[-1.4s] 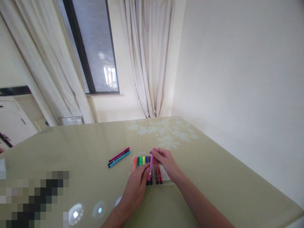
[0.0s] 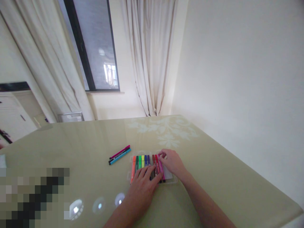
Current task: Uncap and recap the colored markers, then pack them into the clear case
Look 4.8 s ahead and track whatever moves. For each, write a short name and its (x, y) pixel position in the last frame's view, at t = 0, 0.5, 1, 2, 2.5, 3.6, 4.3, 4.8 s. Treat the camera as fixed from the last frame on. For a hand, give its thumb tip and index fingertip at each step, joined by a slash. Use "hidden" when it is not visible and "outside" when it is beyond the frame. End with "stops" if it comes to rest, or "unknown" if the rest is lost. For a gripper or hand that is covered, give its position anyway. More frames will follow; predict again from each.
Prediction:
light blue marker: (120, 157) (120, 157) (124, 155) (160, 168) (160, 168) (159, 170) stops
black marker: (119, 156) (119, 156) (119, 156) (119, 156) (119, 156) (119, 155) (155, 156) (161, 168)
left hand: (154, 181)/(162, 174) (130, 160)/(133, 157) (122, 158)/(123, 160) (158, 186)/(160, 169) (159, 185)/(163, 173) (116, 158)/(116, 156) (155, 172)/(155, 165) (159, 185)/(163, 170)
right hand: (159, 158)/(158, 157) (160, 157)/(159, 158) (156, 155)/(155, 157) (155, 157)/(158, 157) (157, 159)/(156, 159) (160, 152)/(159, 156) (155, 148)/(152, 151) (157, 159)/(158, 158)

